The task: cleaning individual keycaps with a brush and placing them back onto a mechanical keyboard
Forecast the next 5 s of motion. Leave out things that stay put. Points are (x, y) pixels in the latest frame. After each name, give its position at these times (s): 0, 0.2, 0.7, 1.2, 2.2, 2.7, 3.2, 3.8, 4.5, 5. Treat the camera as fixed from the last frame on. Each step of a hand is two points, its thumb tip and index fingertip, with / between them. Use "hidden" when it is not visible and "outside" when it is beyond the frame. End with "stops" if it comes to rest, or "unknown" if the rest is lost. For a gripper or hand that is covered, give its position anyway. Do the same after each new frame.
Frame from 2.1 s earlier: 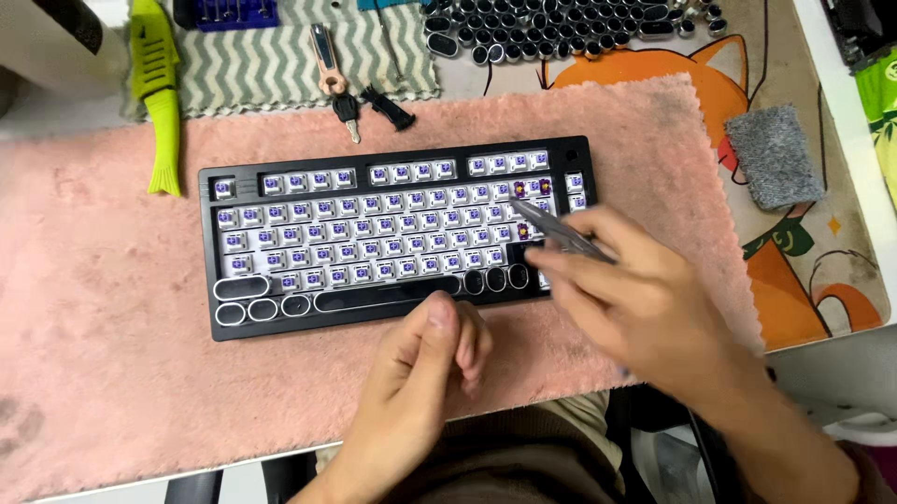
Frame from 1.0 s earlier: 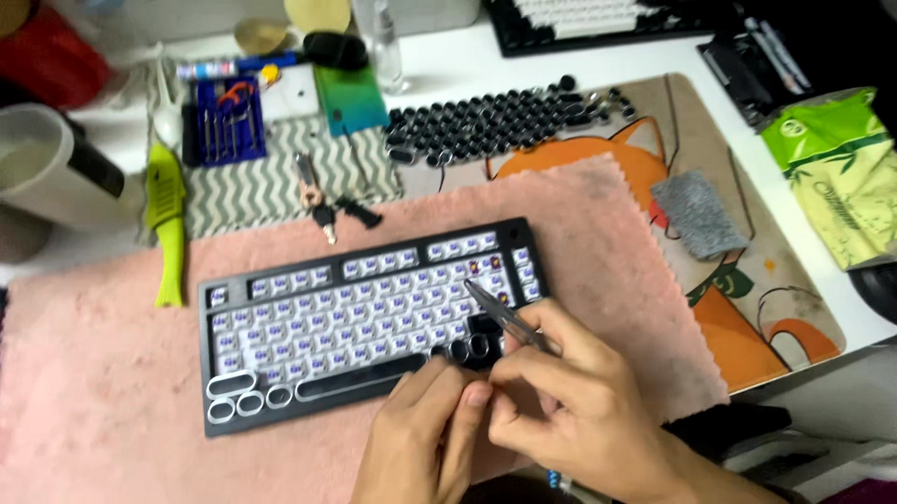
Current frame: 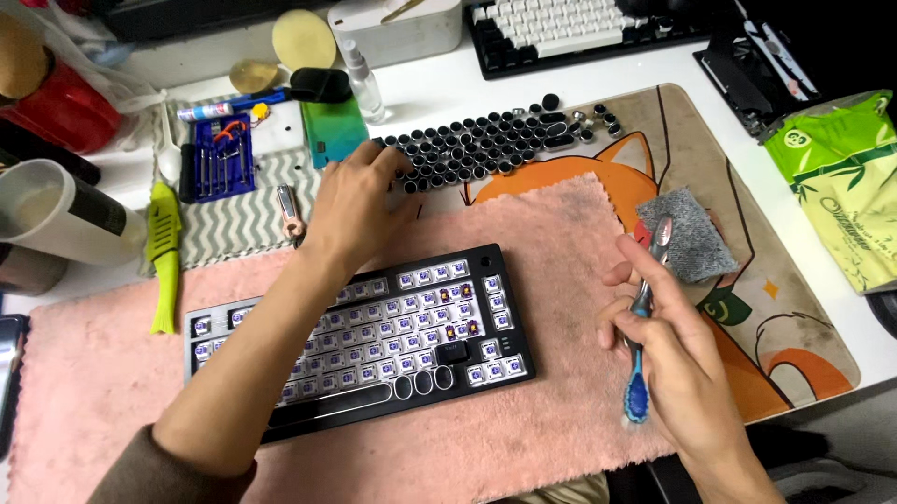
blue and grey toothbrush: (642, 315) (638, 316) (638, 313) (609, 312) (516, 322) (519, 319) (526, 311) (515, 313) (527, 307) (524, 308)
round black keycap with chrome rim: hidden hidden (409, 192) (406, 225) (418, 332) (417, 343) (412, 341) (406, 343) (402, 343) (398, 342)
left hand: (413, 201)/(405, 170) (417, 197)/(409, 177) (406, 195)/(400, 190) (412, 237)/(414, 218) (397, 357)/(413, 319) (397, 359)/(411, 330) (391, 354)/(412, 300) (386, 358)/(412, 302) (384, 348)/(368, 303) (382, 350)/(355, 324)
right hand: (624, 315)/(620, 241) (619, 315)/(613, 243) (620, 322)/(632, 237) (602, 306)/(595, 269) (470, 338)/(468, 325) (479, 335)/(475, 320) (477, 324)/(477, 308) (465, 329)/(466, 312) (471, 319)/(476, 304) (467, 326)/(470, 307)

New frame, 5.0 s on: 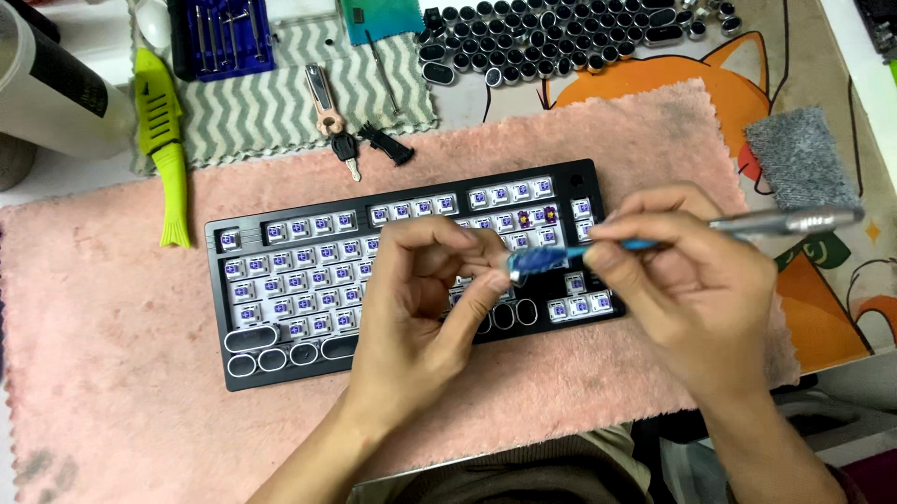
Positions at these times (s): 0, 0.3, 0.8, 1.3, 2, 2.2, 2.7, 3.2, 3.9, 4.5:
blue and grey toothbrush: (680, 238) (676, 251) (690, 257) (695, 247) (680, 224) (634, 227) (643, 252) (682, 215) (667, 187) (655, 202)
round black keycap with chrome rim: (513, 272) (499, 284) (498, 285) (505, 274) (504, 293) (494, 291) (497, 282) (498, 259) (242, 349) hidden
left hand: (501, 281)/(469, 247) (502, 286)/(461, 251) (494, 290)/(456, 246) (498, 287)/(465, 248) (484, 294)/(445, 266) (467, 290)/(420, 291) (474, 293)/(438, 264) (482, 284)/(493, 242) (256, 364)/(227, 335) (256, 367)/(258, 354)
right hand: (590, 256)/(596, 233) (588, 264)/(589, 246) (602, 267)/(604, 248) (600, 251)/(609, 233) (616, 246)/(605, 220) (592, 263)/(580, 238) (581, 280)/(573, 252) (620, 221)/(625, 202) (658, 190)/(661, 172) (649, 209)/(651, 188)

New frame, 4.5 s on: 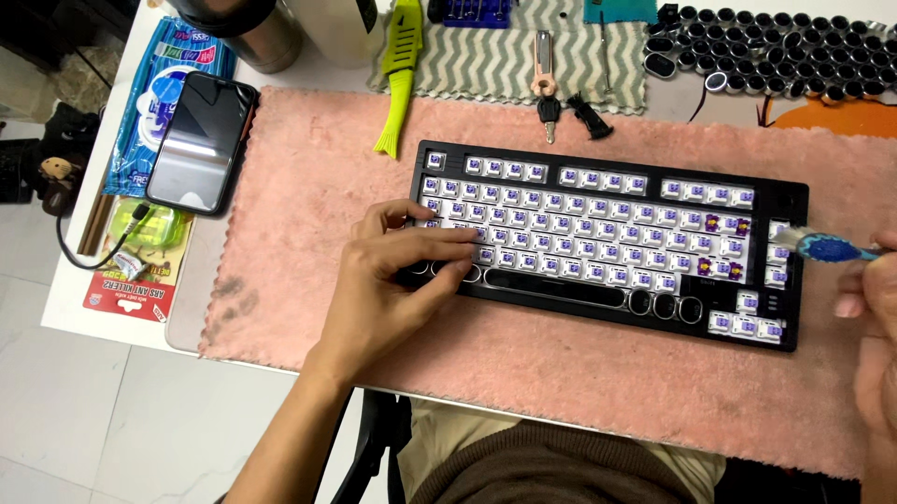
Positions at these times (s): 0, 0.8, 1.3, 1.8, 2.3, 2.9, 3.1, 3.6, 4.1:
blue and grey toothbrush: (880, 256) (893, 260) outside outside outside outside outside outside outside
round black keycap with chrome rim: (716, 81) (716, 81) (716, 81) (716, 81) (713, 82) (766, 203) (781, 231) (775, 215) (760, 218)
left hand: (469, 265)/(476, 253) (467, 274)/(475, 251) (481, 274)/(494, 253) (719, 123)/(753, 74) (726, 91)/(729, 70) (785, 236)/(810, 181) (820, 271)/(831, 207) (769, 231)/(795, 193) (759, 227)/(759, 157)
right hand: (872, 261)/(878, 241) (892, 261)/(890, 243) outside outside outside outside (870, 250)/(878, 230) (885, 233)/(891, 221) (895, 239)/outside

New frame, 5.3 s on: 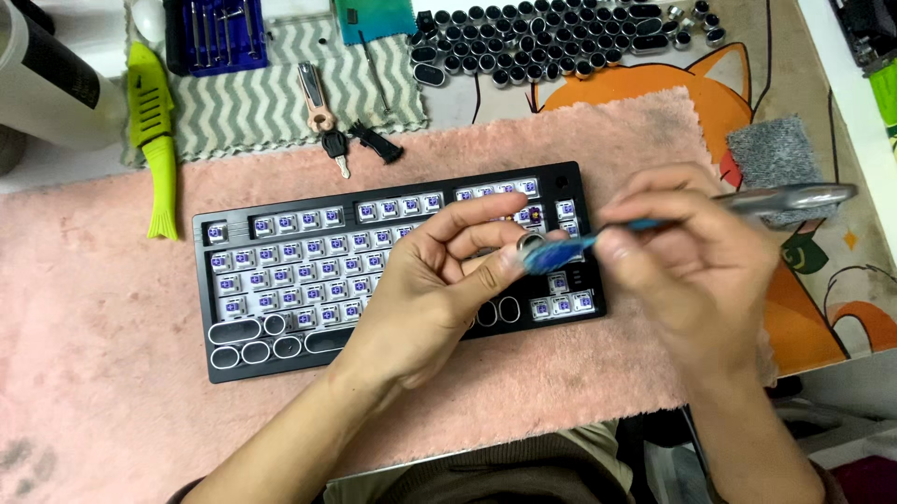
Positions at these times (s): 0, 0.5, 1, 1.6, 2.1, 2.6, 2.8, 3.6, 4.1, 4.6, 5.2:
blue and grey toothbrush: (684, 218) (697, 211) (685, 204) (680, 211) (685, 212) (708, 233) (672, 262) (330, 309) (327, 288) (533, 104) (549, 79)
round black keycap with chrome rim: (530, 246) (536, 251) (540, 253) (537, 257) (532, 257) (528, 249) (554, 263) (285, 324) (293, 317) stops
left hand: (522, 264)/(526, 201) (524, 258)/(524, 204) (527, 256)/(514, 200) (535, 262)/(523, 202) (533, 267)/(530, 209) (519, 259)/(518, 202) (531, 273)/(527, 217) (225, 405)/(228, 397) (289, 403)/(238, 342) (289, 360)/(259, 330) (314, 370)/(287, 351)
right hand: (603, 234)/(608, 216) (616, 227)/(623, 211) (610, 217)/(617, 201) (607, 237)/(609, 217) (609, 237)/(609, 219) (616, 246)/(615, 261) (550, 283)/(571, 228) (279, 346)/(261, 324) (280, 340)/(263, 309) (482, 104)/(470, 85) (488, 93)/(490, 74)

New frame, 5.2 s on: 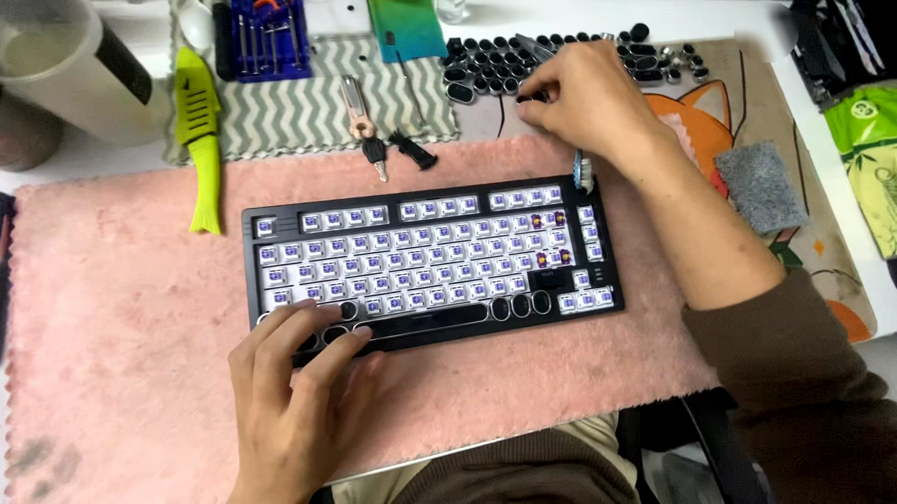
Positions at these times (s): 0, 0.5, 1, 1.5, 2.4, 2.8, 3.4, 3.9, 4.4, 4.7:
blue and grey toothbrush: (572, 101) (591, 97) (656, 272) (641, 277) (683, 242) (663, 247) (661, 246) (661, 251) (659, 233) (668, 227)
round black keycap with chrome rim: (524, 98) (516, 105) (565, 274) (552, 275) (509, 259) (508, 257) (507, 257) (521, 270) (525, 282) (540, 292)
left hand: (375, 352)/(357, 331) (403, 310)/(411, 292) (547, 293)/(566, 286) (538, 304)/(548, 287) (508, 282)/(512, 271) (510, 282)/(516, 270) (505, 283)/(516, 268) (521, 290)/(531, 276) (533, 293)/(540, 293) (536, 297)/(537, 285)
right hand: (517, 110)/(517, 94) (518, 121)/(524, 101) (573, 300)/(568, 269) (562, 304)/(558, 273) (661, 235)/(632, 221) (601, 268)/(596, 250) (587, 256)/(590, 242) (591, 269)/(588, 257) (595, 244)/(599, 236) (598, 248)/(596, 240)

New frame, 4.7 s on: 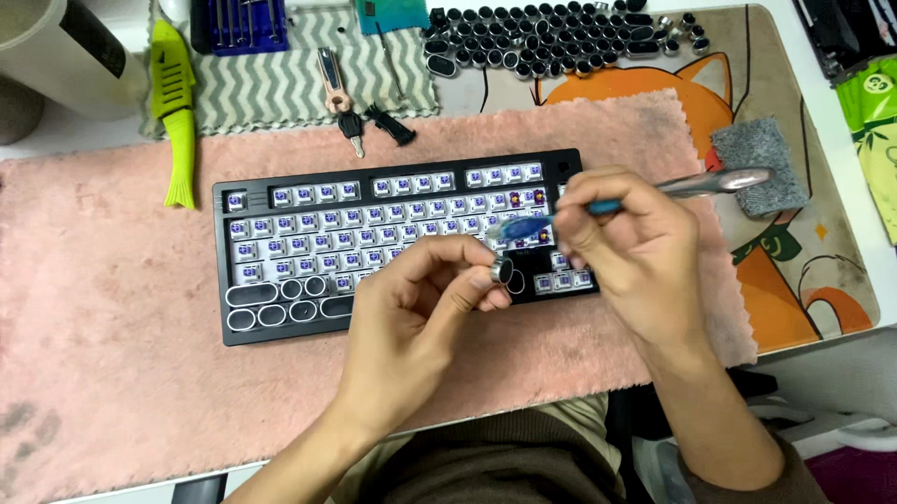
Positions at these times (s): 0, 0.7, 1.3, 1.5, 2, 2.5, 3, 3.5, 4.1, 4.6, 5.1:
blue and grey toothbrush: (631, 202) (617, 210) (610, 211) (611, 228) (616, 213) (603, 222) (606, 252) (496, 282) (359, 257) (372, 254) (573, 142)
round black keycap with chrome rim: (502, 270) (499, 282) (481, 261) (488, 262) (482, 263) (487, 279) (504, 270) (415, 295) (307, 290) (324, 285) hidden
left hand: (488, 273)/(490, 262) (485, 276)/(492, 272) (472, 266)/(479, 261) (483, 277)/(492, 254) (478, 273)/(489, 262) (488, 282)/(493, 270) (480, 289)/(486, 262) (394, 313)/(409, 293) (271, 391)/(292, 366) (277, 364)/(269, 337) (359, 344)/(330, 286)
right hand: (559, 224)/(558, 217) (559, 228)/(558, 225) (554, 230)/(554, 222) (538, 264)/(546, 243) (552, 233)/(557, 222) (546, 252)/(542, 243) (519, 269)/(520, 241) (426, 306)/(419, 273) (314, 300)/(303, 281) (317, 299)/(333, 292) (506, 149)/(502, 142)

